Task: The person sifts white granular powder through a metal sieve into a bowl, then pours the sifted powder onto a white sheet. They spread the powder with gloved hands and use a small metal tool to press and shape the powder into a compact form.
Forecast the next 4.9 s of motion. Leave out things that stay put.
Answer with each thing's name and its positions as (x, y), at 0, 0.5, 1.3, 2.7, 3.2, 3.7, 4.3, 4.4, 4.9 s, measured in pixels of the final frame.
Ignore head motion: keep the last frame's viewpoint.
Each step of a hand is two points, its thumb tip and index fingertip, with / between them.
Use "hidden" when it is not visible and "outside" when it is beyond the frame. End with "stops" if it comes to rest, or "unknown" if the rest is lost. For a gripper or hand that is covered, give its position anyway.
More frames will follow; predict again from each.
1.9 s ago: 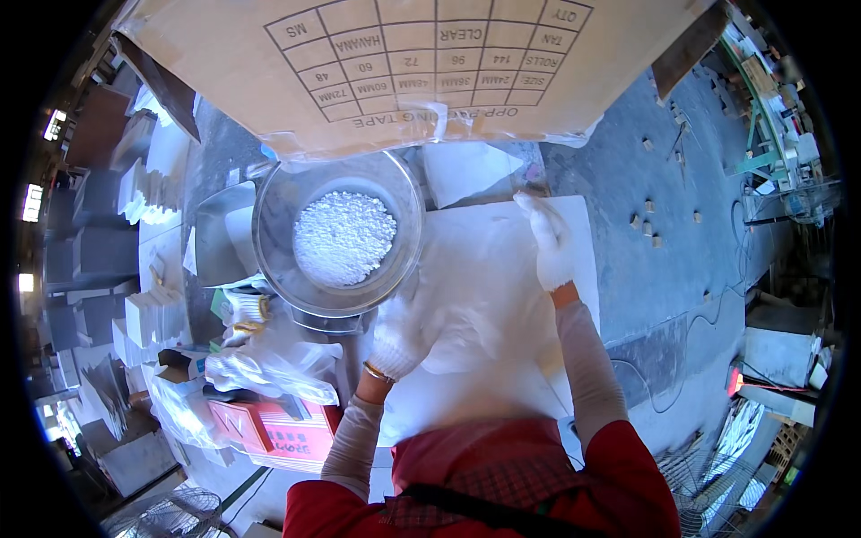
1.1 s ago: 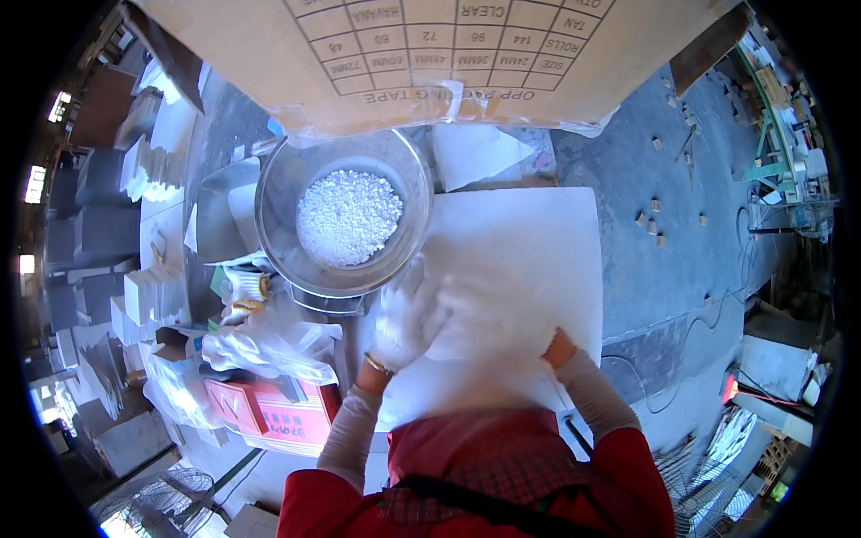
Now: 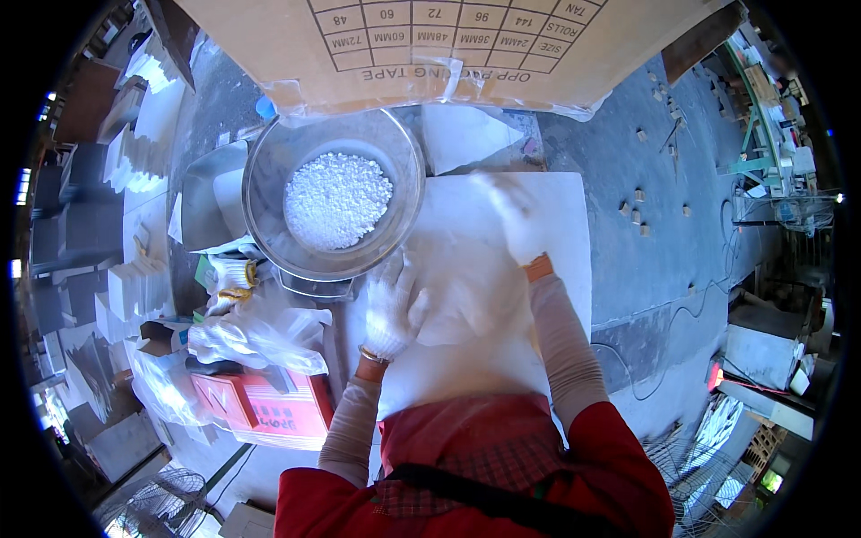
round metal mesh sieve: (334, 192) (334, 192) (334, 192) (334, 185) (364, 223) (382, 238) (540, 289) (552, 290) (574, 292)
left hand: (421, 293)/(410, 255) (424, 291)/(413, 263) (427, 277)/(417, 254) (388, 320)/(384, 295) (367, 327)/(376, 321) (373, 307)/(390, 309) (337, 241)/(324, 239) (331, 218)/(320, 221) (328, 212)/(314, 217)
right hand: (494, 193)/(480, 183) (543, 244)/(537, 226) (499, 246)/(497, 226) (400, 195)/(406, 187) (442, 230)/(438, 226) (466, 229)/(465, 218) (593, 312)/(581, 291) (603, 314)/(586, 296) (610, 319)/(600, 299)

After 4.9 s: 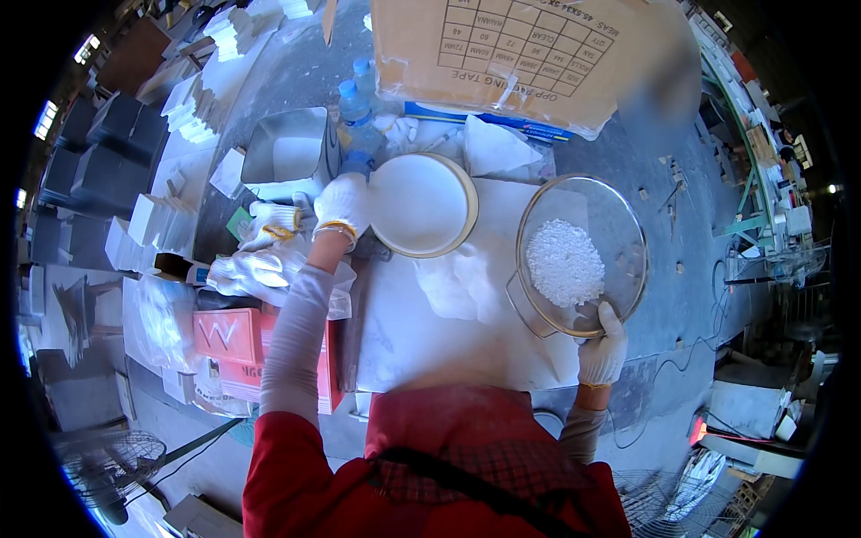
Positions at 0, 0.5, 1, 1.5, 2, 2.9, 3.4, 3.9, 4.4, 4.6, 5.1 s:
round metal mesh sieve: (581, 256) (589, 248) (600, 234) (583, 229) (578, 216) (574, 215) (573, 208) (577, 194) stops
white bowl: (418, 203) (474, 208) (536, 236) (527, 234) (534, 241) stops
left hand: (375, 188)/(360, 192) (434, 187)/(425, 189) (506, 213)/(500, 215) (496, 212)/(487, 215) (498, 242)/(499, 220) (511, 213)/(516, 194) (517, 176)/(510, 181) (518, 173)/(499, 183) (509, 172)/(498, 184) stops
right hand: (607, 305)/(598, 291) (620, 301)/(610, 287) (632, 276)/(626, 265) (621, 267)/(613, 257) (600, 266)/(594, 254) (626, 250)/(612, 237) (611, 237)/(608, 219) (616, 225)/(620, 212) (614, 223)/(622, 208) (616, 220)/(624, 204) (617, 222)/(628, 205)

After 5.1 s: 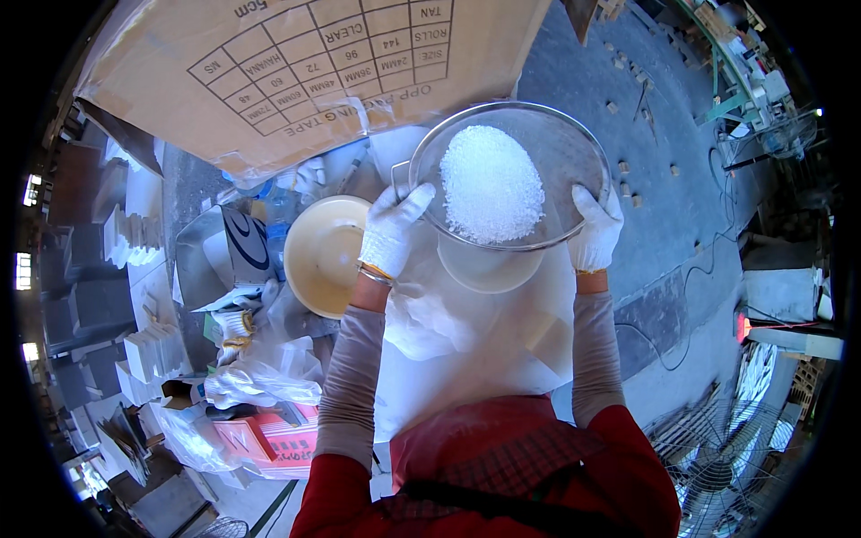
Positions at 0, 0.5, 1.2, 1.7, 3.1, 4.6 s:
round metal mesh sieve: (509, 176) (509, 186) (509, 189) (534, 183) (511, 189) (506, 192)
left hand: (426, 190)/(424, 197) (429, 200)/(428, 193) (432, 202)/(428, 192) (423, 214)/(422, 194) (446, 212)/(444, 209) (420, 211)/(419, 215)
right hand: (578, 190)/(587, 161) (579, 197)/(590, 164) (577, 200)/(582, 172) (597, 202)/(607, 178) (572, 206)/(581, 184) (583, 219)/(582, 193)

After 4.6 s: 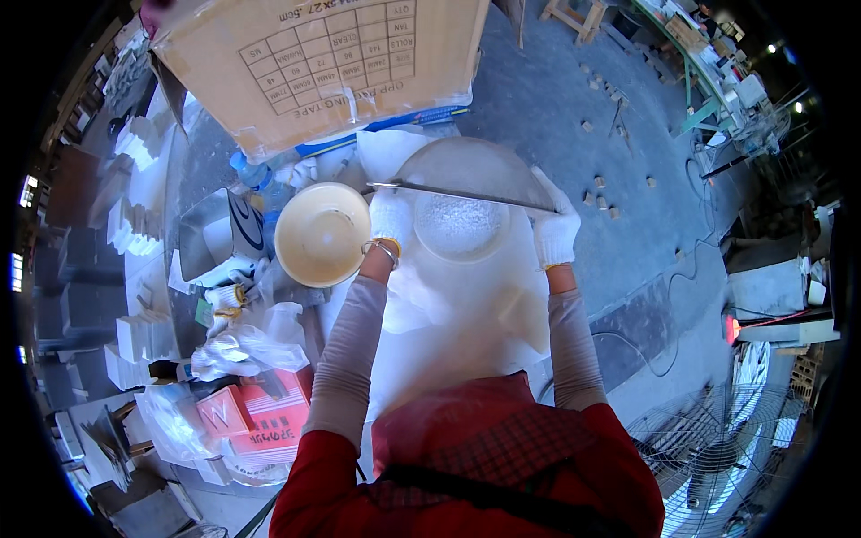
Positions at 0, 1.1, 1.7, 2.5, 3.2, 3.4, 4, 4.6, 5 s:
round metal mesh sieve: (474, 182) (487, 172) (500, 187) (293, 187) (193, 231) stops
white bowl: (461, 219) (461, 219) (461, 219) (461, 219) (461, 219) (461, 219) (461, 217) (479, 188) (479, 187)
left hand: (400, 206)/(399, 210) (416, 176)/(406, 165) (429, 181)/(403, 153) (268, 268)/(280, 262) (198, 296)/(216, 282) (276, 281)/(273, 273) (294, 257)/(284, 268) (292, 254)/(279, 266) (292, 250)/(282, 257)
right hand: (541, 197)/(539, 175) (544, 198)/(551, 177) (545, 206)/(552, 196) (525, 243)/(509, 209) (478, 277)/(474, 259) (478, 277)/(474, 261) (475, 269)/(481, 257) (500, 229)/(502, 220) (498, 230)/(496, 218)

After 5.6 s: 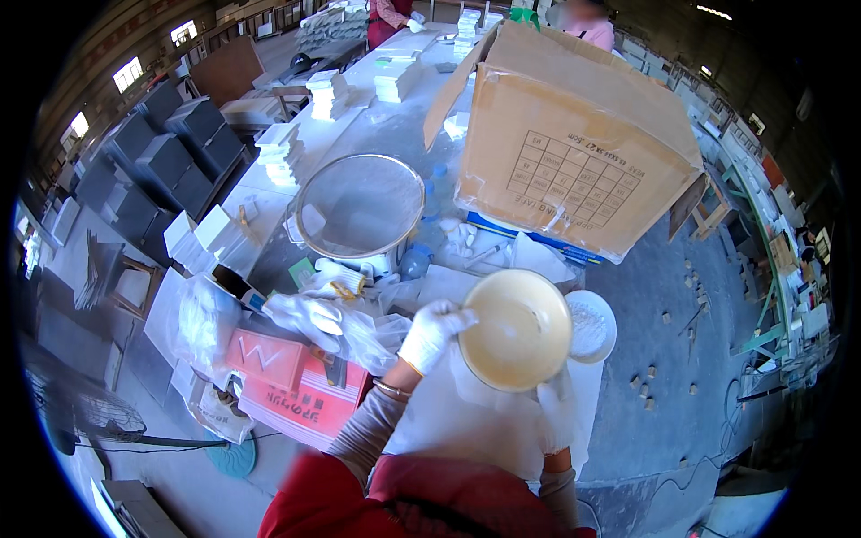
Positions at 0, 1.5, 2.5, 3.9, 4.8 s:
pale yellow bowl: (514, 330) (541, 397) (520, 388) (411, 186) (408, 181)
left hand: (472, 312)/(464, 321) (540, 392)/(545, 376) (459, 370)/(464, 350) (473, 375)/(473, 367) (472, 374)/(470, 365)
right hand: (542, 384)/(553, 355) (545, 413)/(560, 394) (539, 411)/(540, 397) (428, 182)/(426, 161) (430, 175)/(426, 152)

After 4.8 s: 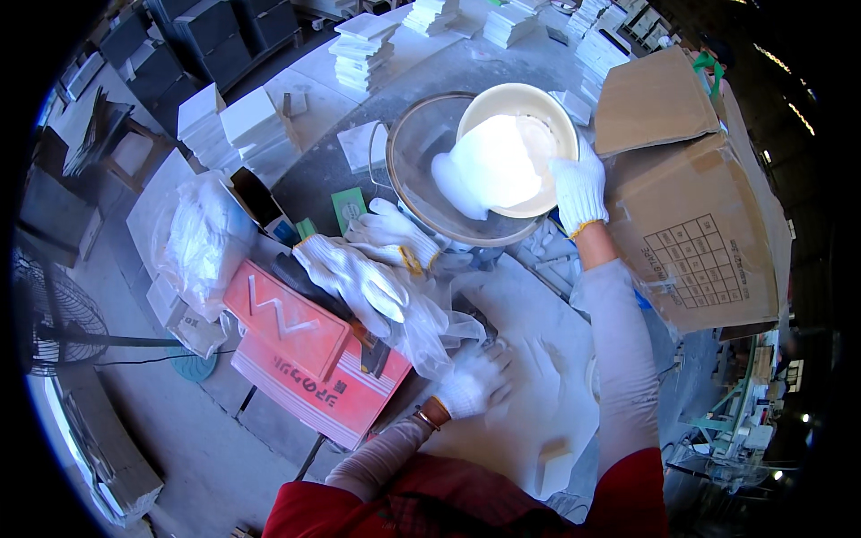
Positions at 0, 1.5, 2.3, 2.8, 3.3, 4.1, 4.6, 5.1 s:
pale yellow bowl: (517, 151) (504, 150) (486, 148) (486, 145) (488, 155) (513, 156) (532, 163) (618, 352)
right hand: (553, 162)/(556, 132) (546, 161)/(549, 114) (531, 161)/(527, 113) (539, 167)/(529, 115) (536, 182)/(520, 131) (555, 181)/(560, 130) (579, 192)/(595, 143) (630, 382)/(661, 363)

